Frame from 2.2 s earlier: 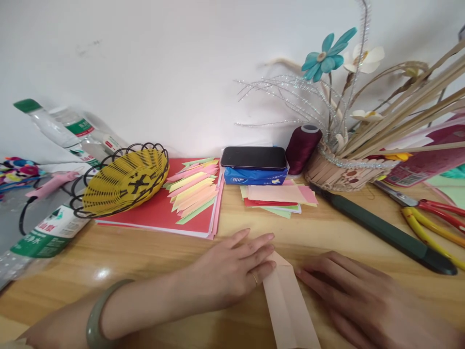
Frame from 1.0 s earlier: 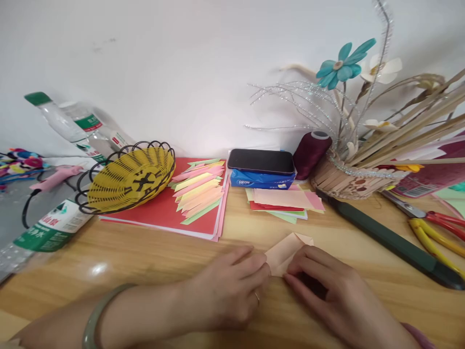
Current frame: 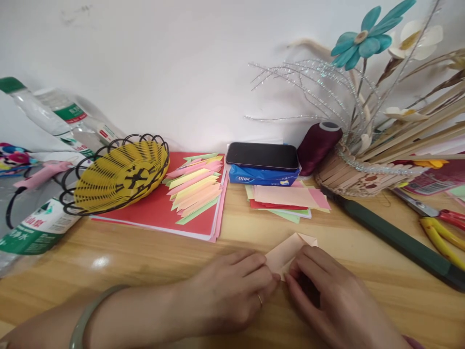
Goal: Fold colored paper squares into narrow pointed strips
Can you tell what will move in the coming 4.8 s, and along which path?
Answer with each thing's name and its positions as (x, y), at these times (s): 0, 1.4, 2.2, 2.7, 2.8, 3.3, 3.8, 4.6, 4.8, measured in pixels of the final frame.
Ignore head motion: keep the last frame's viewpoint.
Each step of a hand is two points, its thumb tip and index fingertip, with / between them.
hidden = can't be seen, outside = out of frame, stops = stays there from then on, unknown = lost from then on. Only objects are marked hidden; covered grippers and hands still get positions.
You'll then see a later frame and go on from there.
peach paper with pointed folded ends: (284, 256) (293, 280) (292, 311) (290, 316) (290, 317) (289, 317) (290, 317) (291, 319) (290, 322)
left hand: (271, 289)/(274, 282) (268, 278)/(272, 263) (278, 274)/(273, 274) (274, 279)/(278, 275) (274, 281)/(279, 273) (271, 280)/(276, 271) (272, 291)/(283, 283) (275, 290)/(277, 284) (276, 293)/(280, 286)

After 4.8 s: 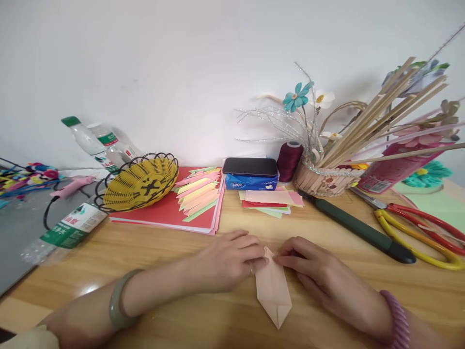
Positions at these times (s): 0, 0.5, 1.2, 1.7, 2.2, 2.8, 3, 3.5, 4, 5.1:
peach paper with pointed folded ends: (272, 287) (268, 277) (268, 251) stops
left hand: (262, 266)/(266, 265) (262, 256)/(275, 255) (260, 266)/(254, 263) (256, 258)/(253, 262) (252, 251)/(255, 257) (255, 251)/(256, 255) (255, 251)/(256, 258) (253, 252)/(255, 259) (251, 254)/(254, 259) (247, 272)/(259, 264)
right hand: (291, 261)/(272, 265) (294, 271)/(277, 265) (288, 254)/(289, 261) (288, 249)/(290, 260) (288, 251)/(290, 257) (286, 248)/(289, 253) (284, 245)/(289, 252) (284, 246)/(290, 252) (284, 247)/(290, 253) (307, 273)/(279, 255)

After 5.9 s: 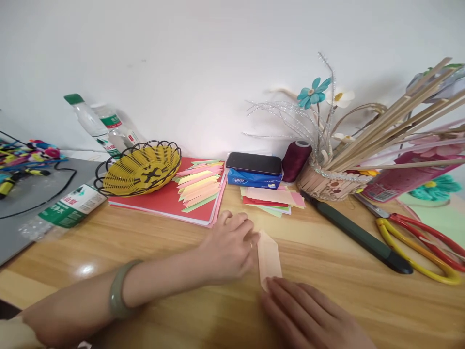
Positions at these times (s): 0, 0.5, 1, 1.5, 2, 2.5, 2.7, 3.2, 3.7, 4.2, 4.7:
peach paper with pointed folded ends: (269, 260) (267, 247) (267, 245) (268, 244) (267, 243) (266, 240) stops
left hand: (255, 251)/(258, 238) (266, 238)/(270, 227) (249, 248)/(251, 248) (253, 254)/(258, 250) (255, 248)/(257, 252) (257, 244)/(256, 248) (256, 245)/(255, 246) (260, 241)/(264, 243) (252, 240)/(253, 244) (250, 243)/(249, 244) (249, 246)/(254, 245)
right hand: (301, 334)/(265, 300) (288, 249)/(275, 241) (290, 250)/(278, 242) (290, 245)/(275, 239) (288, 244)/(279, 244) (282, 240)/(281, 244) (283, 238)/(284, 246) (284, 246)/(274, 241) (290, 270)/(259, 252) (289, 267)/(257, 254) (286, 269)/(257, 252)

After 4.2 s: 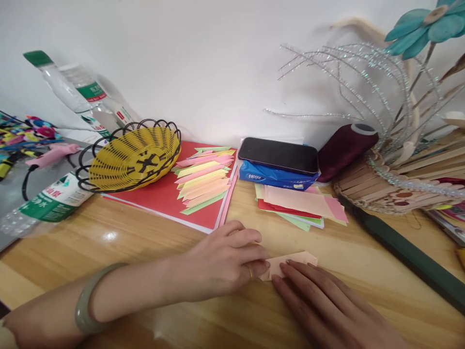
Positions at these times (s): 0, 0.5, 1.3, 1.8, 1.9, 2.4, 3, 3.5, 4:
peach paper with pointed folded ends: (286, 263) (285, 262) (289, 269) (288, 269) (288, 268) (289, 269) (290, 274) stops
left hand: (265, 271)/(263, 268) (265, 277)/(270, 272) (263, 293)/(270, 280) (261, 294)/(271, 277) (260, 292)/(272, 276) (260, 295)/(271, 279) (265, 305)/(277, 284) stops
right hand: (319, 310)/(274, 284) (314, 311)/(274, 280) (314, 264)/(314, 273) (317, 265)/(315, 276) (316, 266)/(315, 277) (315, 267)/(316, 279) (313, 264)/(313, 279) (313, 265)/(313, 276) (325, 296)/(295, 269)

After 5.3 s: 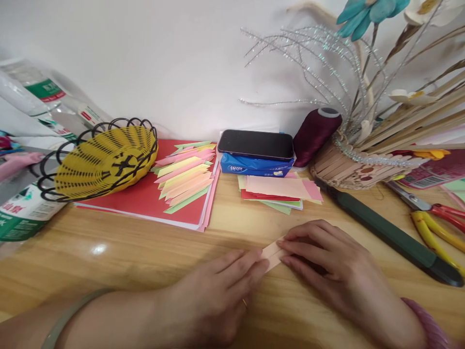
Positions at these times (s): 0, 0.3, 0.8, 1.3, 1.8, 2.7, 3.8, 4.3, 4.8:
peach paper with pointed folded ends: (271, 255) (271, 256) (274, 255) (271, 253) (276, 251) (270, 254) (266, 248) (265, 250) (270, 267)
left hand: (249, 291)/(266, 268) (249, 296)/(267, 278) (250, 292)/(267, 274) (247, 288)/(251, 281) (255, 291)/(265, 273) (254, 263)/(256, 265) (242, 239)/(245, 245) (253, 248)/(247, 248) (276, 277)/(276, 274)
right hand: (289, 254)/(279, 250) (288, 246)/(280, 245) (303, 258)/(276, 245) (286, 327)/(267, 261) (301, 306)/(286, 247) (296, 273)/(282, 264) (287, 238)/(283, 243) (286, 249)/(279, 252) (293, 287)/(285, 288)

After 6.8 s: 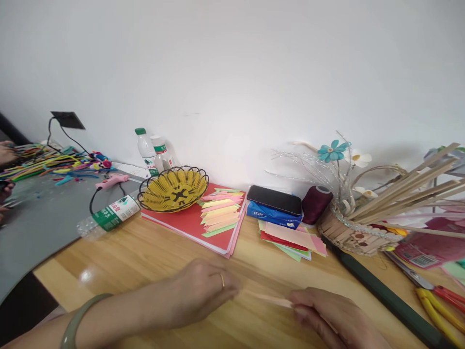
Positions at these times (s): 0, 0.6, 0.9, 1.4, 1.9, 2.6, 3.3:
peach paper with pointed folded ends: (267, 298) (212, 229) (219, 225) stops
peach rectangular paper sheet: (288, 236) (288, 236) (287, 233) (287, 242) (288, 294) (291, 291) (289, 295)
left hand: (233, 284)/(237, 289) (205, 221)/(206, 220) (216, 222)/(212, 222) (265, 260)/(271, 253) (268, 299)/(268, 300) (269, 298)/(271, 301) (265, 281)/(266, 291)

